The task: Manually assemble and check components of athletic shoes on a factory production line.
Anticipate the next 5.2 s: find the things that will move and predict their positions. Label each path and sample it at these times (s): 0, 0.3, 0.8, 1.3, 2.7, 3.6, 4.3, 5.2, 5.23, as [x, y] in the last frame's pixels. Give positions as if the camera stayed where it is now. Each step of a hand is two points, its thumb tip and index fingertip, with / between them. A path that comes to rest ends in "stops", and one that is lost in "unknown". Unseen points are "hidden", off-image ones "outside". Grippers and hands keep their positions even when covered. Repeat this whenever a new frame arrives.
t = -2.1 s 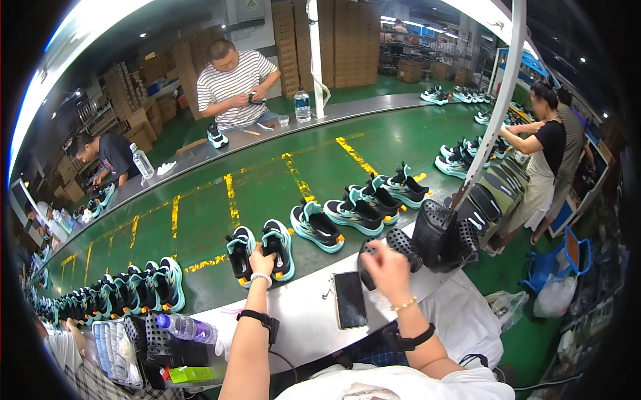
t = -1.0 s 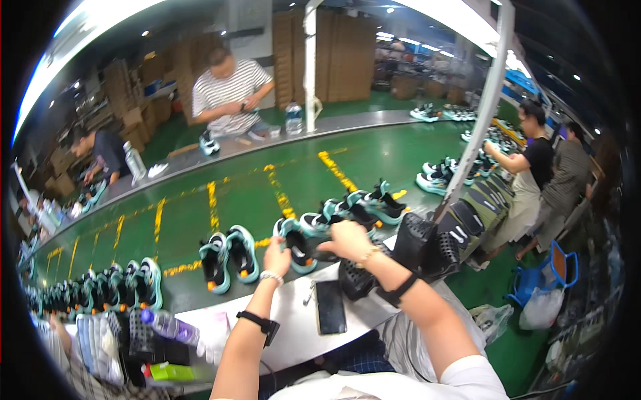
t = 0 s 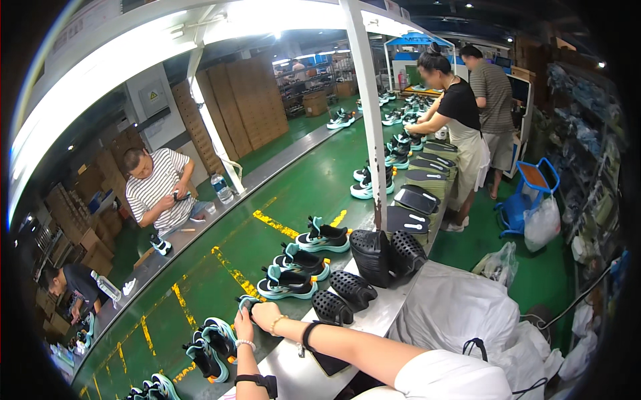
black and teal sneaker: [251, 310] [258, 313] [253, 315] [258, 321] [233, 327] stops
black and teal sneaker: [286, 285] [286, 285] [286, 285] [286, 285] [264, 310] [258, 312] [260, 312] [252, 306] [252, 306]
black perforated insole: hidden hidden [327, 307] [327, 307] [273, 305] hidden hidden hidden hidden
left hand: [242, 308]/[244, 306] [264, 315]/[245, 302] [264, 321]/[240, 310] [260, 324]/[237, 311] [285, 326]/[276, 314] [277, 323]/[271, 321] [267, 311]/[245, 300] [246, 295]/[229, 284] [254, 292]/[239, 281]
right hand: [254, 314]/[258, 316] [268, 336]/[271, 330] [267, 339]/[269, 332] [275, 331]/[271, 314] [273, 308]/[277, 295] [271, 307]/[273, 304] [279, 339]/[275, 327] [338, 294]/[346, 283] [339, 296]/[349, 286]

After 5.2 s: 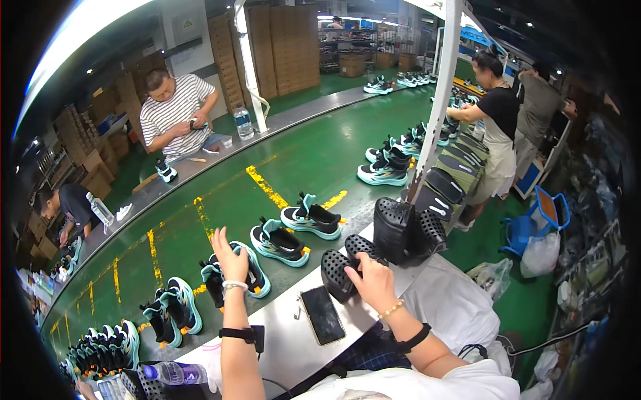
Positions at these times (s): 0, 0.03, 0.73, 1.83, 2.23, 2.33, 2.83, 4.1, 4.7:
black and teal sneaker: [279, 243] [279, 243] [277, 252] [271, 250] [275, 254] [276, 250] [277, 247] [271, 253] [268, 250]
black perforated insole: [338, 271] [340, 270] [339, 257] [290, 254] [276, 253] [276, 254] hidden hidden hidden
black perforated insole: [363, 249] [363, 249] [363, 249] [363, 249] [363, 249] [363, 249] [363, 249] [376, 236] [379, 233]
left hand: [238, 247]/[222, 230] [248, 245]/[234, 229] [273, 252]/[265, 243] [263, 243]/[260, 239] [261, 243]/[261, 240] [260, 240]/[261, 238] [281, 256]/[265, 240] [269, 252]/[249, 239] [316, 241]/[304, 242]
right hand: [347, 269]/[358, 259] [346, 271]/[359, 263] [341, 272]/[362, 264] [267, 246]/[272, 248] [273, 259]/[282, 258] [274, 267]/[282, 267] [273, 273]/[283, 273] [378, 245]/[388, 228] [382, 248]/[394, 227]

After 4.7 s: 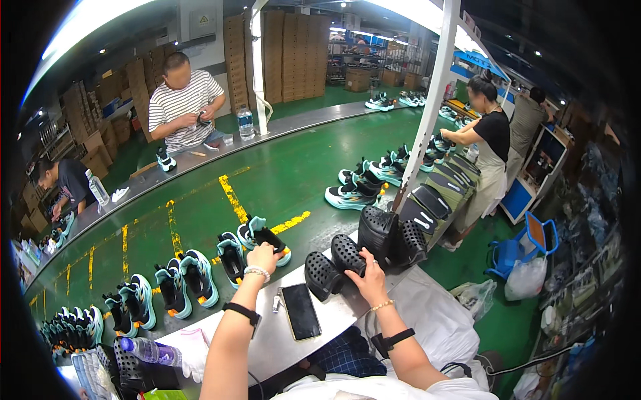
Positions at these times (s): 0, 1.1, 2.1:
black and teal sneaker: [264, 240] [253, 249] [256, 249]
left hand: [282, 254]/[271, 254] [264, 274]/[260, 262] [254, 255]/[233, 231]
right hand: [348, 272]/[364, 251] [259, 247]/[262, 244] [252, 283]/[256, 269]

